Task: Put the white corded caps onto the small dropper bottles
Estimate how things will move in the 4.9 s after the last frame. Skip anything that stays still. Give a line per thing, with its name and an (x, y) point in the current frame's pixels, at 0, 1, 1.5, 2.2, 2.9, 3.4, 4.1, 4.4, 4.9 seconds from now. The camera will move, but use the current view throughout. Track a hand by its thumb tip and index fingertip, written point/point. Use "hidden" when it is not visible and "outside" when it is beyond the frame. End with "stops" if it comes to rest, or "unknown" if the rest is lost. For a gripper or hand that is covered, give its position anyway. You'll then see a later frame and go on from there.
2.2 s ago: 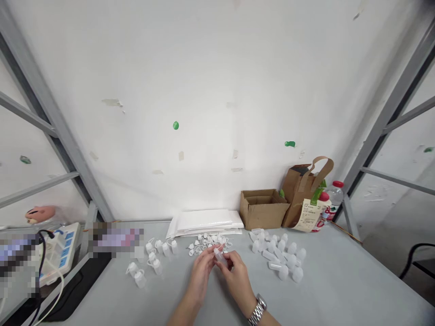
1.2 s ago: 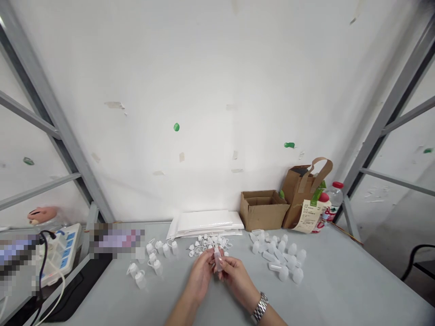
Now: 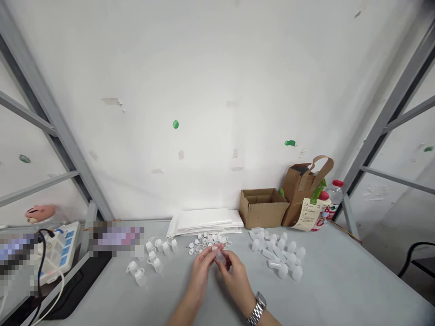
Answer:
right hand: (218, 258)/(217, 256) (216, 260)/(216, 260) (217, 261)/(216, 261) (219, 262)/(216, 259) (214, 259)/(218, 264) (215, 259)/(216, 264) (217, 260)/(215, 268) (216, 260)/(215, 270) (216, 263)/(215, 272)

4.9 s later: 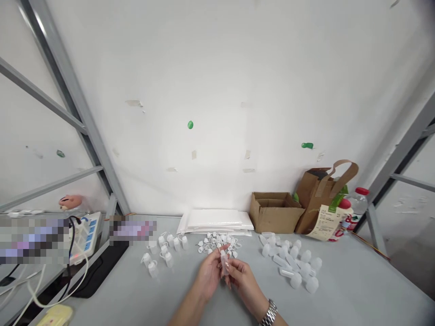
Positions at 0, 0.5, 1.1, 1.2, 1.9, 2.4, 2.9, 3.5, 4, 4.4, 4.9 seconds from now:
right hand: (225, 264)/(224, 272) (224, 260)/(223, 260) (223, 261)/(225, 261) (223, 263)/(224, 262) (223, 261)/(223, 264) (225, 261)/(226, 260) (223, 263)/(223, 264) stops

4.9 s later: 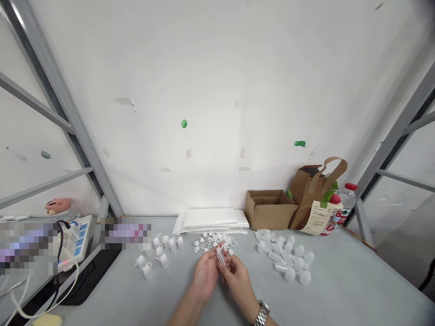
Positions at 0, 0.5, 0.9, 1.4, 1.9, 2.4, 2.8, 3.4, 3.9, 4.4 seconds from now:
small translucent dropper bottle: (221, 258) (219, 257) (221, 259) (221, 259) (214, 246) (215, 249) (214, 250) (222, 258) stops
left hand: (216, 251)/(224, 240) (217, 250)/(223, 240) (218, 252)/(223, 244) (220, 245)/(225, 247) (220, 246)/(216, 242) (223, 251)/(217, 248) (222, 251)/(214, 246) (230, 261)/(220, 260) (229, 266)/(224, 264) (221, 265)/(223, 262)
right hand: (218, 261)/(219, 266) (218, 262)/(221, 268) (224, 261)/(220, 267) (225, 261)/(221, 266) (227, 249)/(225, 257) (231, 254)/(230, 253) (233, 247)/(232, 245) (228, 251)/(227, 249) (230, 256)/(229, 257) (235, 260)/(230, 263)

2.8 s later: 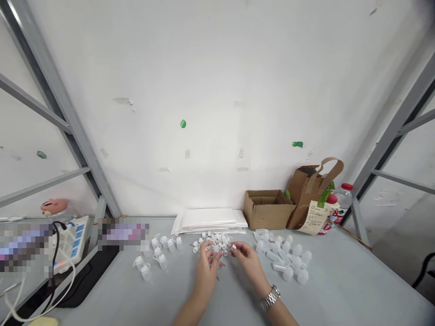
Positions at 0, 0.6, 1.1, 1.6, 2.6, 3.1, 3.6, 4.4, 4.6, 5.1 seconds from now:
small translucent dropper bottle: (213, 250) (221, 258) (223, 261) (222, 260) (222, 259) (223, 260) (222, 260) (223, 260) (223, 258) (219, 256)
white corded cap: (233, 247) (228, 250) (231, 258) (228, 259) (229, 257) (229, 258) (229, 258) (230, 258) (227, 254) (225, 252)
left hand: (221, 251)/(213, 246) (228, 260)/(219, 260) (227, 266)/(222, 264) (220, 264)/(222, 261) (219, 262)/(222, 245) (220, 265)/(222, 242) (219, 264)/(224, 244) (219, 266)/(223, 242) (219, 264)/(226, 244) (218, 259)/(217, 240)
right hand: (231, 246)/(231, 244) (227, 251)/(226, 248) (229, 256)/(227, 257) (233, 260)/(229, 263) (230, 255)/(228, 259) (230, 256)/(230, 262) (230, 256)/(230, 261) (230, 256)/(229, 261) (228, 251)/(232, 268) (243, 236)/(240, 243)

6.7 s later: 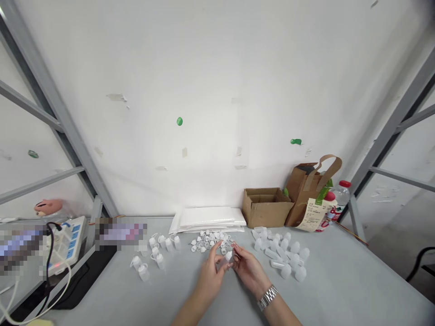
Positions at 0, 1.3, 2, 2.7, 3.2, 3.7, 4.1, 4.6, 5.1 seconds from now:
small translucent dropper bottle: (224, 261) (226, 262) (225, 258) (171, 253) (168, 257) stops
white corded cap: (229, 256) (229, 258) (227, 254) (170, 249) (167, 253) stops
small translucent dropper bottle: (277, 264) (277, 264) (277, 264) (277, 264) (277, 264) (277, 264) (265, 263) (250, 261) (234, 260)
right hand: (235, 246)/(233, 246) (232, 248)/(232, 252) (230, 246)/(229, 245) (170, 244)/(168, 247) (167, 249)/(166, 248) (212, 255)/(204, 247) (278, 265)/(268, 265) (274, 262)/(265, 264) (237, 253)/(228, 250)

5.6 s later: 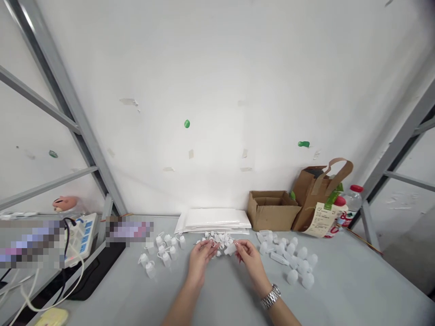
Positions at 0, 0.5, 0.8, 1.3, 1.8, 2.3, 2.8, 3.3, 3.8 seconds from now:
small translucent dropper bottle: (230, 249) (226, 249) (226, 250) (225, 253) stops
left hand: (213, 239)/(211, 242) (215, 242)/(217, 238) (218, 245)/(220, 243) (217, 245)/(219, 243) (217, 244)/(217, 243) (217, 244)/(216, 241) (218, 244)/(219, 244) (217, 243)/(215, 240) (218, 246)/(220, 240)
right hand: (237, 242)/(235, 246) (227, 251)/(231, 251) (225, 255)/(230, 257) (226, 258)/(229, 260) (225, 258)/(228, 261) (225, 259)/(227, 261) (225, 258)/(228, 265) stops

